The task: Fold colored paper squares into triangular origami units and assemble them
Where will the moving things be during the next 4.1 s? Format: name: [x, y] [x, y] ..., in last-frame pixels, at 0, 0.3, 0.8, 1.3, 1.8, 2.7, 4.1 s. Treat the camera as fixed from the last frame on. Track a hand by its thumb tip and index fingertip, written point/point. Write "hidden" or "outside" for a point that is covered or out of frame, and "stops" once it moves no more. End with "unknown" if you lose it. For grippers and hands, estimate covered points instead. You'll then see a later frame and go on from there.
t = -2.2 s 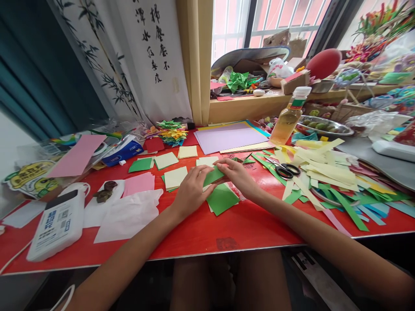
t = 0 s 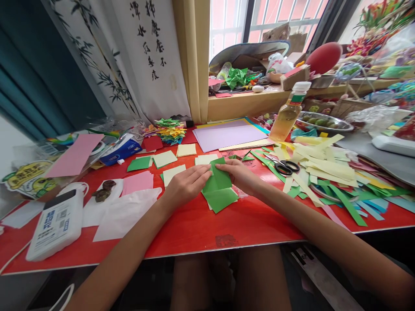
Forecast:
left hand: [205, 182]/[215, 176] [206, 181]/[215, 175] [206, 181]/[214, 175] [209, 180]/[212, 178] [205, 174]/[208, 173] [207, 175]/[208, 168] [205, 171]/[205, 170]
right hand: [215, 165]/[216, 170] [215, 165]/[216, 169] [215, 166]/[213, 171] [213, 170]/[209, 173] [209, 179]/[210, 183] [214, 167]/[215, 172] [213, 168]/[205, 163]

